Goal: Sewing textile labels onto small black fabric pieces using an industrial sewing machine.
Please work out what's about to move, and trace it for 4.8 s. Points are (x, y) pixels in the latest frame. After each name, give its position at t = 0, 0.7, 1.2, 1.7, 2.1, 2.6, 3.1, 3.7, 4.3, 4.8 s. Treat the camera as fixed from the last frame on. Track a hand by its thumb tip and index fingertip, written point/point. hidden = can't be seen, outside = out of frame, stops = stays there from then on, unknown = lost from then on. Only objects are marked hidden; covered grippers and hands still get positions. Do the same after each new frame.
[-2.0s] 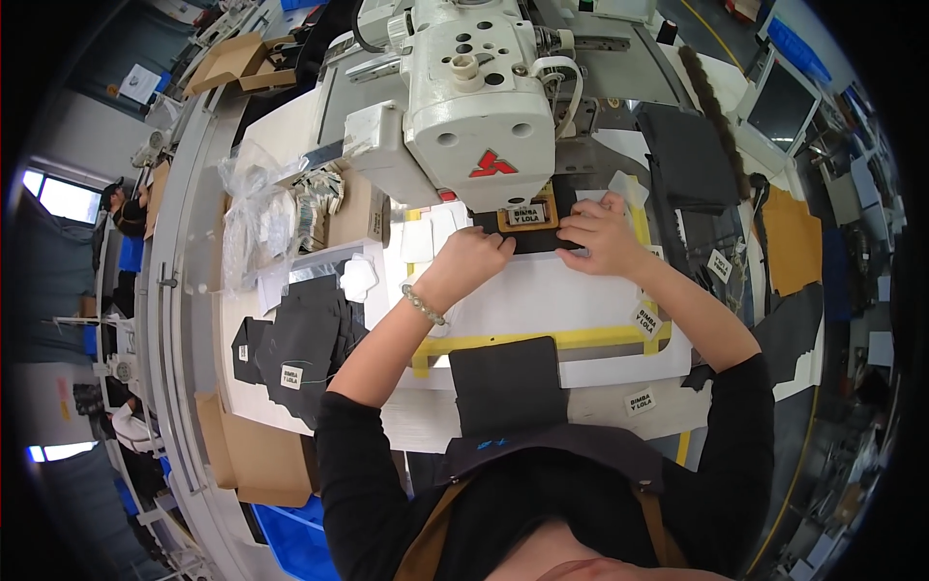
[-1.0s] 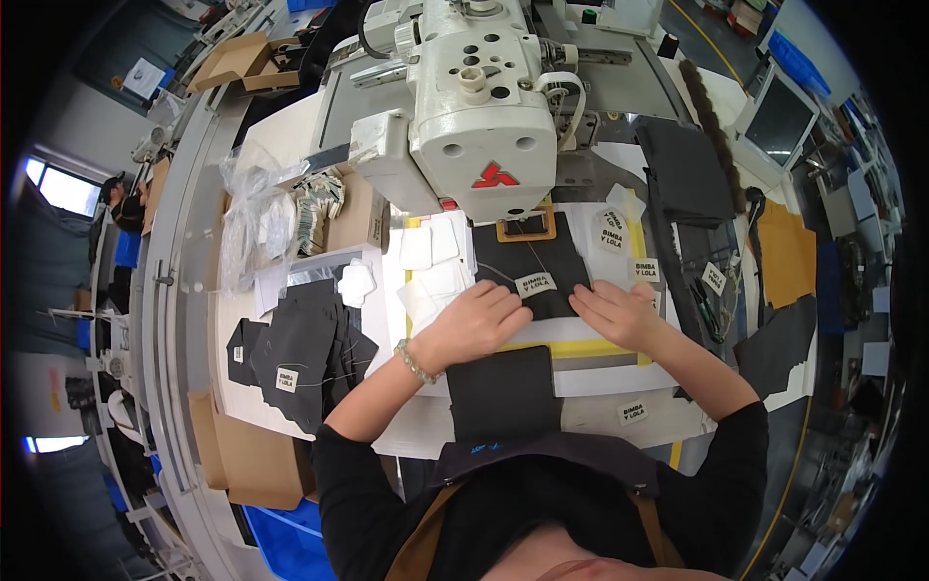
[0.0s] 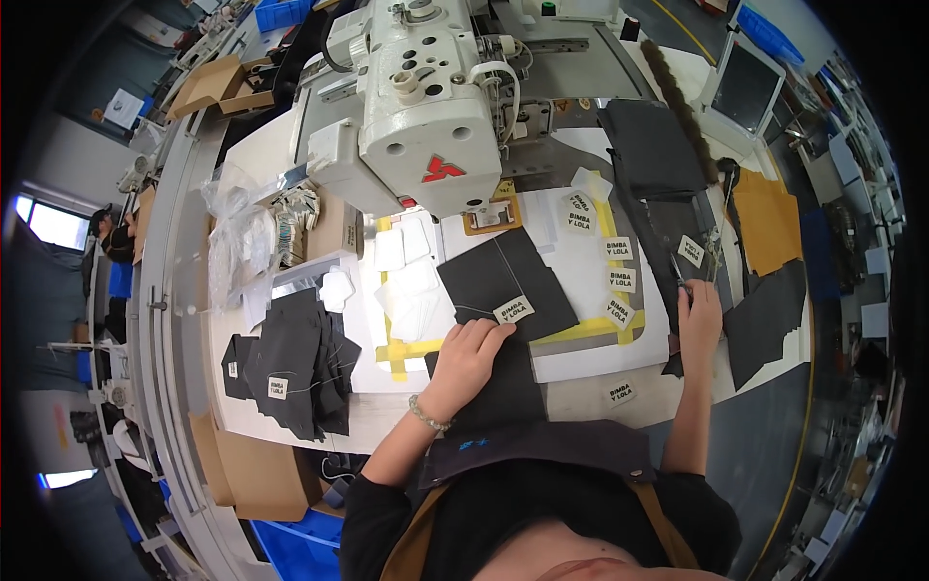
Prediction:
black fabric piece with sewn label: (505, 288) (496, 326) (499, 323) (501, 308) (472, 308) (266, 332) (295, 336) stops
thread snips: (684, 283) (551, 258) (514, 268) (574, 235) (735, 238) (729, 223) (692, 256) (675, 273) (674, 282) (674, 290)
white backing patch: hidden hidden hidden hidden hidden hidden hidden (394, 301) (386, 287) (482, 366)
left hand: (495, 344)/(510, 324) (540, 362)/(548, 353) (545, 363)/(551, 356) (480, 333)/(469, 289) (443, 297)/(455, 254) (235, 381)/(232, 378) (252, 420)/(253, 405) (392, 292)/(384, 276) (396, 289)/(389, 283) (477, 367)/(451, 342)
right hand: (682, 290)/(688, 284) (564, 272)/(549, 245) (539, 264)/(510, 258) (588, 246)/(575, 219) (730, 237)/(740, 218) (729, 241)/(733, 233) (688, 251)/(690, 237) (669, 275)/(676, 256) (642, 294)/(641, 282) (500, 381)/(499, 380)

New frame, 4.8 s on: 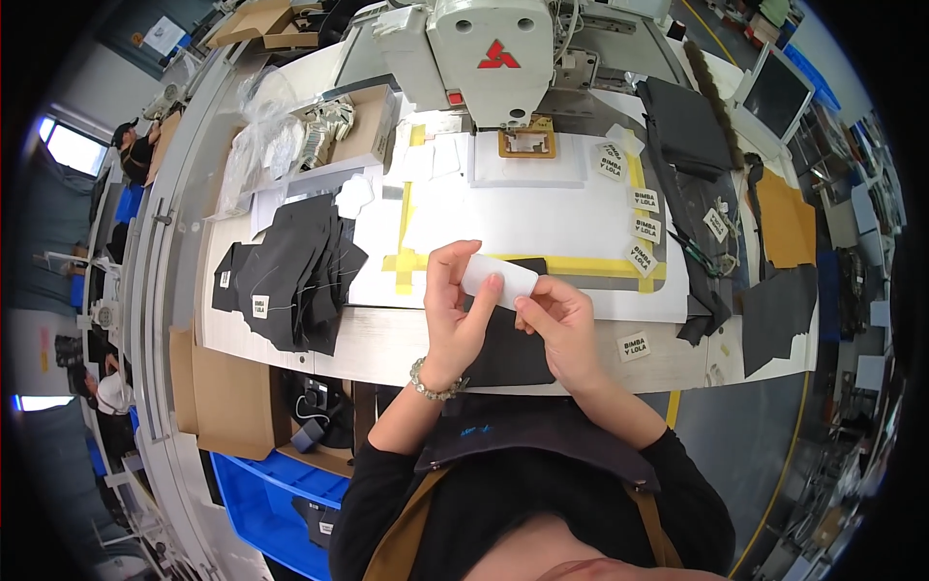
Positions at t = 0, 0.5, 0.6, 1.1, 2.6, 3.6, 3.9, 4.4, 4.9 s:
white backing patch: (499, 280) (500, 288) (498, 291) (492, 294) (532, 249) (545, 184) (536, 175) (522, 152) (532, 148)
left hand: (495, 277)/(472, 243) (494, 293)/(475, 253) (492, 293)/(475, 252) (486, 295)/(486, 258) (508, 270)/(519, 263) (516, 228)/(532, 197) (515, 222)/(527, 182) (508, 216)/(500, 168) (543, 216)/(534, 165)
right hand: (517, 299)/(515, 300) (513, 302)/(532, 312) (510, 305)/(533, 316) (500, 322)/(522, 328) (541, 250)/(553, 270) (557, 187)/(571, 190) (554, 218)/(552, 183) (548, 216)/(547, 176) (543, 215)/(543, 174)

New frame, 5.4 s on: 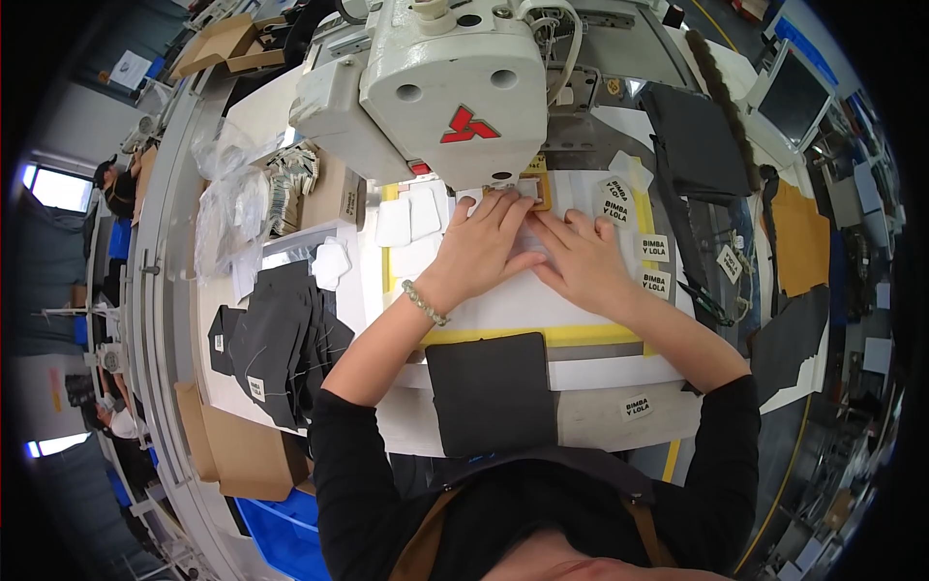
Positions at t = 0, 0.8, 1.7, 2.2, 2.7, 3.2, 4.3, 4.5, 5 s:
black fabric piece: (489, 386) (489, 386) (502, 388) (538, 397) (574, 312) (583, 298) (600, 220) (592, 207) (526, 206)
left hand: (540, 258)/(524, 201) (507, 244)/(528, 220) (507, 352)/(509, 340) (518, 382)/(525, 380) (558, 372)/(572, 342) (551, 338)/(568, 309) (531, 260)/(546, 250) (526, 251)/(542, 240) (481, 247)/(496, 229)
right hand: (540, 268)/(535, 219) (536, 271)/(534, 223) (586, 355)/(564, 345) (560, 420)/(536, 412) (598, 351)/(602, 300) (609, 332)/(619, 258) (630, 245)/(638, 173) (626, 228)/(630, 160) (594, 243)/(572, 218)

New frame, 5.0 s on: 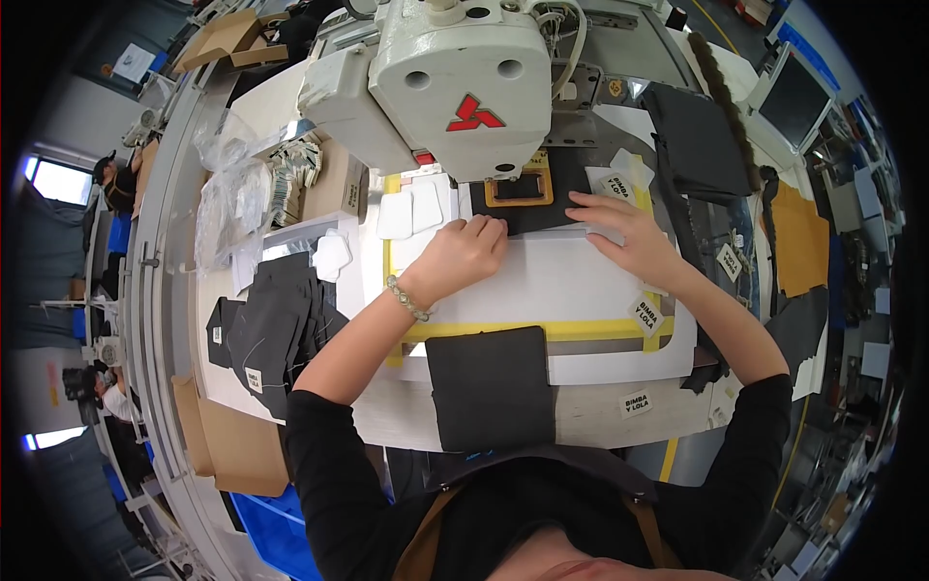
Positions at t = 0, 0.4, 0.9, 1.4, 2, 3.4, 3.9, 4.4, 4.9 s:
left hand: (483, 241)/(498, 223) (469, 235)/(481, 215) (464, 239)/(476, 217) (465, 241)/(477, 217) (458, 252)/(464, 232) (467, 255)/(478, 233) (462, 259)/(474, 233) (455, 261)/(472, 232) (450, 263)/(469, 233)
right hand: (595, 239)/(574, 213) (581, 227)/(566, 217) (581, 230)/(567, 219) (581, 232)/(566, 219) (589, 254)/(580, 231) (587, 233)/(578, 208) (586, 226)/(574, 204) (641, 224)/(640, 205) (630, 239)/(632, 213)

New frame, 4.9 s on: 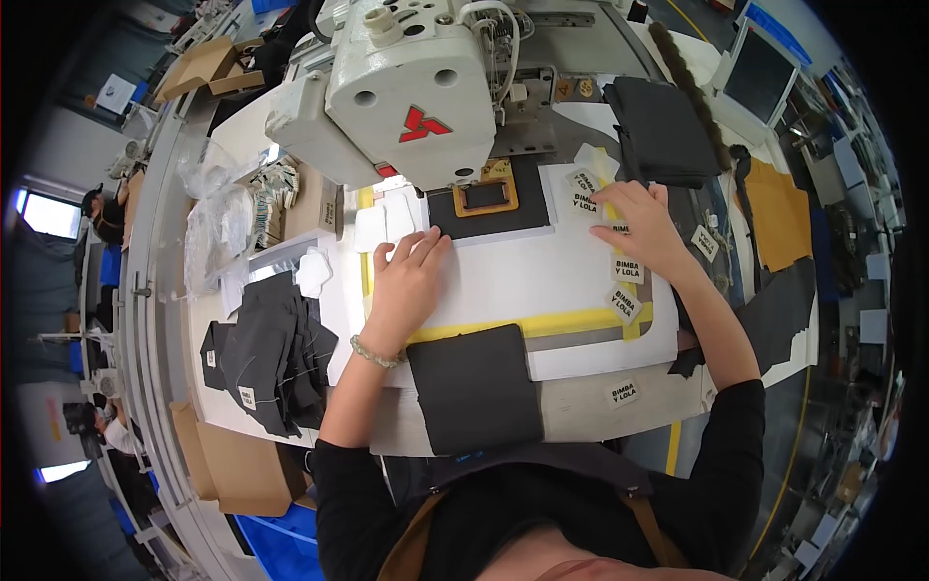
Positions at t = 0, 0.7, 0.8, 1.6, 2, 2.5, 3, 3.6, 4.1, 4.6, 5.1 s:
BIMBA Y LOLA label: (585, 203) (575, 209) (546, 241) (480, 202) (484, 195) (481, 193) (481, 195) (484, 196) (483, 196) (484, 197) (479, 189)
left hand: (427, 271)/(443, 240) (441, 269)/(452, 235) (471, 280)/(477, 242) (470, 232)/(478, 217) (478, 237)/(482, 212) (493, 242)/(486, 205) (487, 251)/(471, 200) (484, 244)/(454, 189) (482, 244)/(454, 189) unknown
right hand: (602, 231)/(601, 205) (598, 218)/(598, 216) (577, 243)/(573, 241) (505, 208)/(501, 201) (505, 204)/(500, 195) (507, 205)/(501, 195) (516, 227)/(491, 199) (513, 228)/(484, 201) (517, 225)/(487, 200) (517, 226)/(488, 204) (510, 205)/(488, 188)

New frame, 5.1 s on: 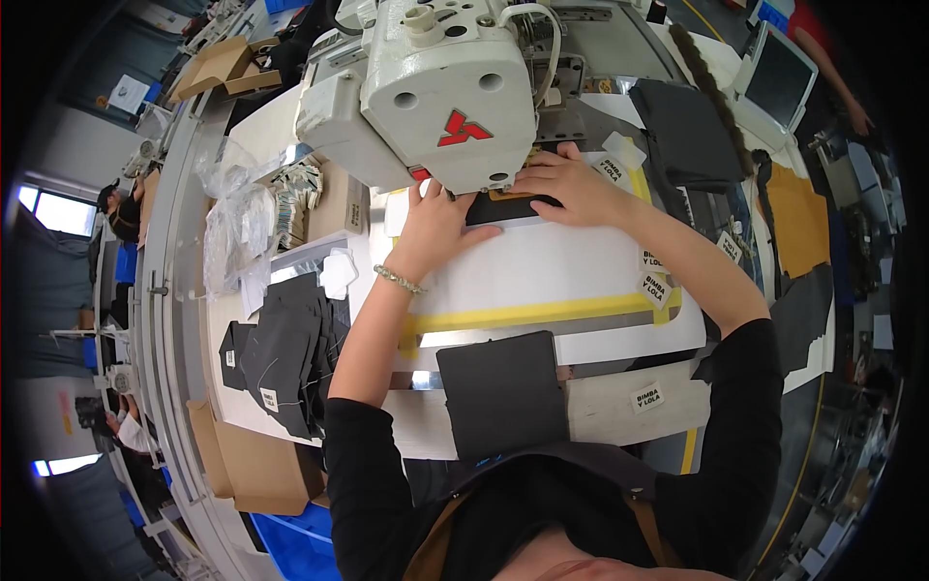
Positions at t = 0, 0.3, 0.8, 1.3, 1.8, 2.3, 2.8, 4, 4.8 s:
black fabric piece: (504, 208) (504, 208) (504, 208) (504, 208) (504, 208) (504, 208) (504, 208) (504, 208) (468, 226)
BIMBA Y LOLA label: (509, 192) (506, 188) (490, 201) (490, 201) (490, 201) (490, 201) (490, 201) hidden (480, 192)
left hand: (497, 234)/(473, 184) (496, 235)/(472, 189) (496, 235)/(469, 189) (463, 239)/(456, 203) (468, 233)/(474, 215) (479, 229)/(490, 213) (483, 227)/(492, 212) (476, 210)/(490, 197) (437, 228)/(445, 206)
right hand: (537, 208)/(516, 191) (538, 208)/(518, 192) (559, 212)/(542, 202) (536, 233)/(522, 220) (540, 233)/(531, 224) (539, 239)/(526, 223) (538, 239)/(523, 218) (550, 193)/(556, 191) (559, 223)/(554, 218)

